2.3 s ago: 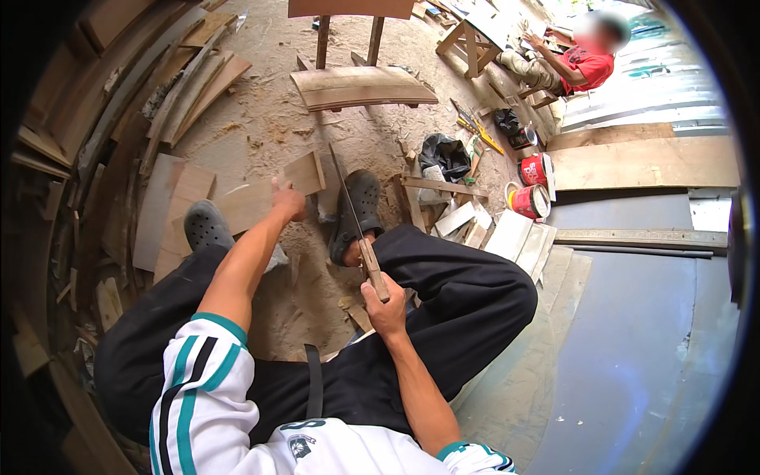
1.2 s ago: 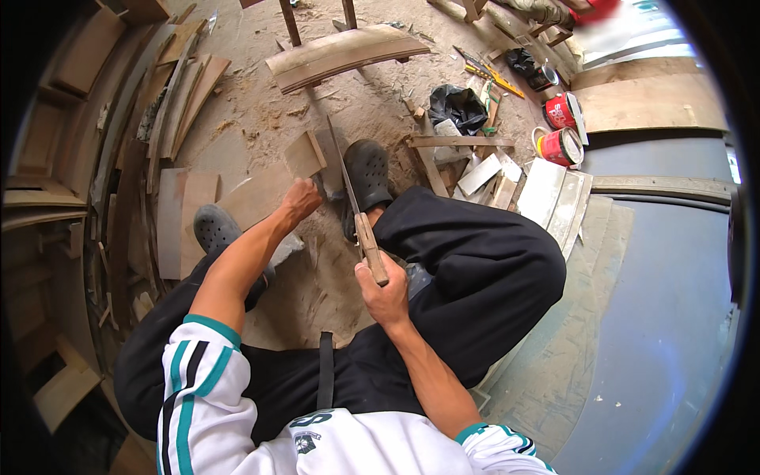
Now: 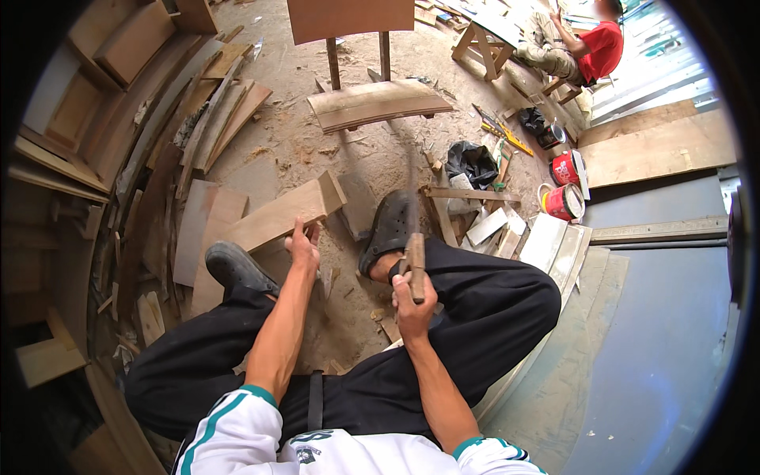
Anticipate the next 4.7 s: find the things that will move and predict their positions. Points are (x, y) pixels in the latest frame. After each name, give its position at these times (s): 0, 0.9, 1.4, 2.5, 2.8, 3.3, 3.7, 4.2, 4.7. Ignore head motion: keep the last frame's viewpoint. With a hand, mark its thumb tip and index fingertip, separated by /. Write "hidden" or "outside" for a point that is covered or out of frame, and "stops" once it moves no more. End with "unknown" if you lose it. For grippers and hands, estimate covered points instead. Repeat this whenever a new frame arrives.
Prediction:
hand saw with wooden handle: (414, 232) (500, 157) (489, 122) (478, 121) (476, 120) (479, 119) (481, 127) (475, 138) (382, 155)
shorter plywood board: (273, 220) (410, 176) (401, 146) (395, 145) (394, 144) (393, 145) (393, 151) (379, 178) (348, 235)
left hand: (298, 217)/(297, 221) (311, 182)/(316, 186) (347, 159)/(325, 149) (346, 151)/(320, 138) (343, 151)/(317, 138) (345, 152)/(321, 139) (333, 157)/(310, 154) (293, 191)/(284, 192) (288, 208)/(288, 209)
right hand: (399, 277)/(401, 284) (490, 179)/(500, 182) (470, 136)/(477, 136) (463, 135)/(468, 139) (461, 132)/(467, 136) (462, 134)/(469, 136) (465, 140)/(469, 141) (463, 164)/(473, 162) (373, 210)/(385, 197)

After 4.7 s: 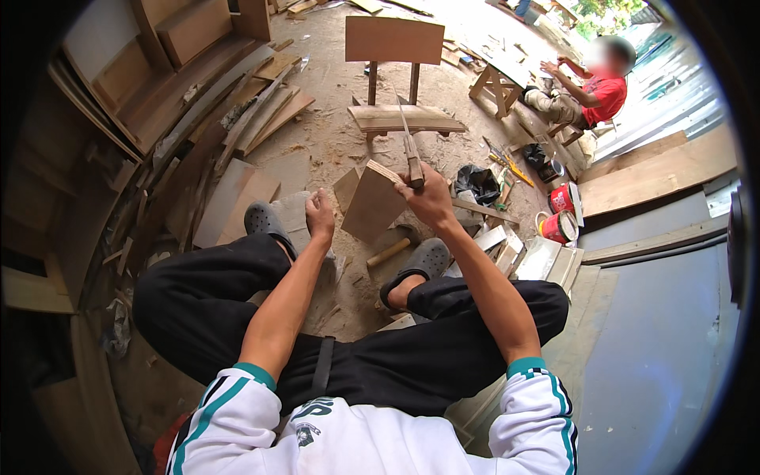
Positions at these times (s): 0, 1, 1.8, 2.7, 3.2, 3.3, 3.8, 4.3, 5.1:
hand saw with wooden handle: (410, 145) (427, 118) (445, 136) (501, 111) (420, 125) (425, 113) (415, 107) (351, 99) (312, 131)
shorter plywood board: (375, 204) (396, 168) (420, 168) (441, 174) (391, 177) (389, 172) (382, 170) (339, 204) (308, 222)
small square plywood offcut: (347, 189) (347, 192) (343, 208) stops
left hand: (322, 189)/(319, 193) (329, 193)/(326, 190) (423, 185)/(395, 151) (386, 134)/(363, 122) (320, 160)/(329, 170) (316, 162)/(325, 174) (351, 159)/(341, 154) (331, 176)/(328, 186) (303, 191)/(297, 202)
right hand: (398, 186)/(408, 178) (423, 156)/(427, 147) (434, 168)/(446, 165) (484, 147)/(497, 152) (412, 157)/(423, 155) (412, 150)/(423, 150) (409, 144)/(424, 140) (356, 138)/(364, 128) (328, 170)/(332, 159)

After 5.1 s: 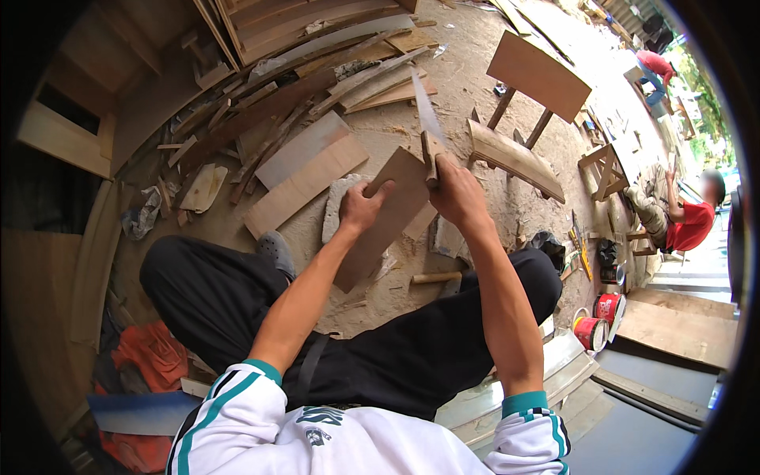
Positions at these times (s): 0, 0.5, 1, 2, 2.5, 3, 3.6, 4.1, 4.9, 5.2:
hand saw with wooden handle: (429, 128) (451, 187) (488, 254) (486, 243) stops
shorter plywood board: (384, 218) (338, 234) (366, 237) (391, 249) (384, 246) (382, 250) (397, 244) (467, 276) (472, 285) (472, 270)
longer plywood board: (306, 185) (306, 185) (306, 185) (306, 185) (308, 179) (311, 179) (313, 159) (393, 230) (413, 228) (404, 229)
left hand: (392, 185)/(380, 190) (336, 192)/(325, 200) (367, 198)/(356, 206) (369, 215)/(372, 226) (293, 217)/(275, 202) (283, 213)/(262, 203) (280, 177)/(261, 182) (352, 210)/(334, 216) (359, 201)/(339, 185) (355, 214)/(336, 198)
right hand: (430, 181)/(439, 172) (434, 233)/(454, 227) (473, 292)/(482, 293) (391, 251)/(394, 246) (383, 243)/(388, 242) (386, 250)/(397, 250) (402, 242)/(416, 249) (482, 279)/(472, 293) (488, 285)/(482, 299) (481, 264)/(490, 270)

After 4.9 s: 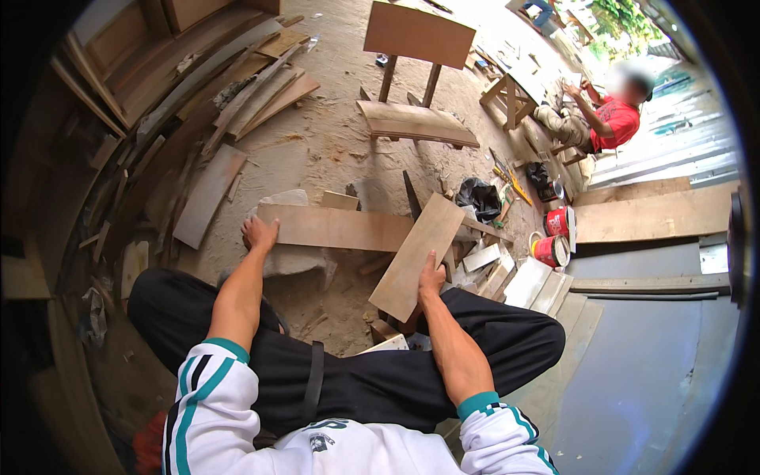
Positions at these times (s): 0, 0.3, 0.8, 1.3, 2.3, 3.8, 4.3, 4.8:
shorter plywood board: (417, 256) (411, 245) (327, 257) (321, 241) (320, 242) (317, 236) stops
longer plywood board: (338, 228) (331, 232) (347, 225) (347, 225) (396, 231) stops
left hand: (278, 222)/(254, 214) (279, 236)/(256, 228) (272, 241)/(264, 239) (276, 252)/(263, 246) (265, 242)/(253, 240) (269, 233)/(250, 224) (289, 266)/(307, 216) (288, 262)/(305, 212)
right hand: (432, 251)/(432, 265) (417, 236)/(428, 237) (334, 247)/(333, 233) (359, 228)/(371, 218) (372, 251)/(381, 244) (369, 247)/(381, 240) (358, 259)/(380, 239) (364, 257)/(379, 241)

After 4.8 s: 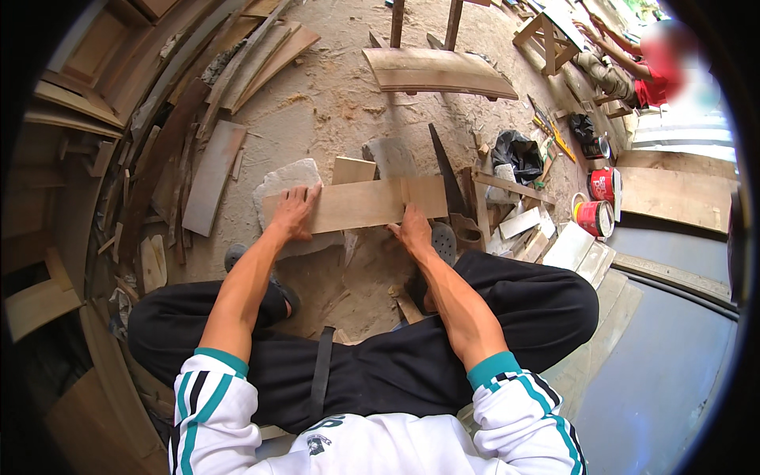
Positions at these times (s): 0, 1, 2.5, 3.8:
shorter plywood board: (337, 207) (318, 212) stops
longer plywood board: (424, 197) (407, 195) stops
left hand: (305, 239)/(319, 183) (287, 215)/(259, 190) (265, 222)/(255, 223) (264, 224)/(253, 223)
right hand: (390, 227)/(406, 208) (375, 227)/(386, 207) stops

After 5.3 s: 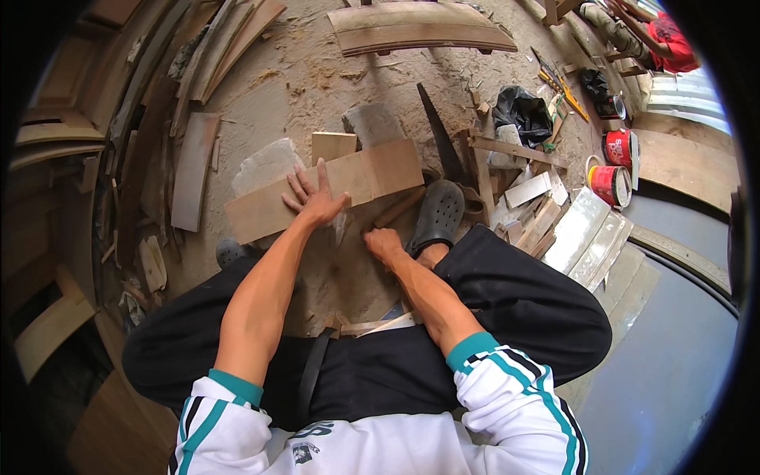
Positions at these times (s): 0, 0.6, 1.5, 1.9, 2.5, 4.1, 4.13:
left hand: (349, 198)/(318, 162) (358, 214)/(322, 159) (345, 210)/(339, 151) (360, 186)/(339, 152) (361, 187)/(345, 154) (268, 238)/(252, 185) (274, 234)/(254, 184)
right hand: (371, 242)/(372, 242) (389, 190)/(394, 189) (380, 184)/(384, 184) (373, 173)/(375, 169) (370, 166)/(370, 164) stops

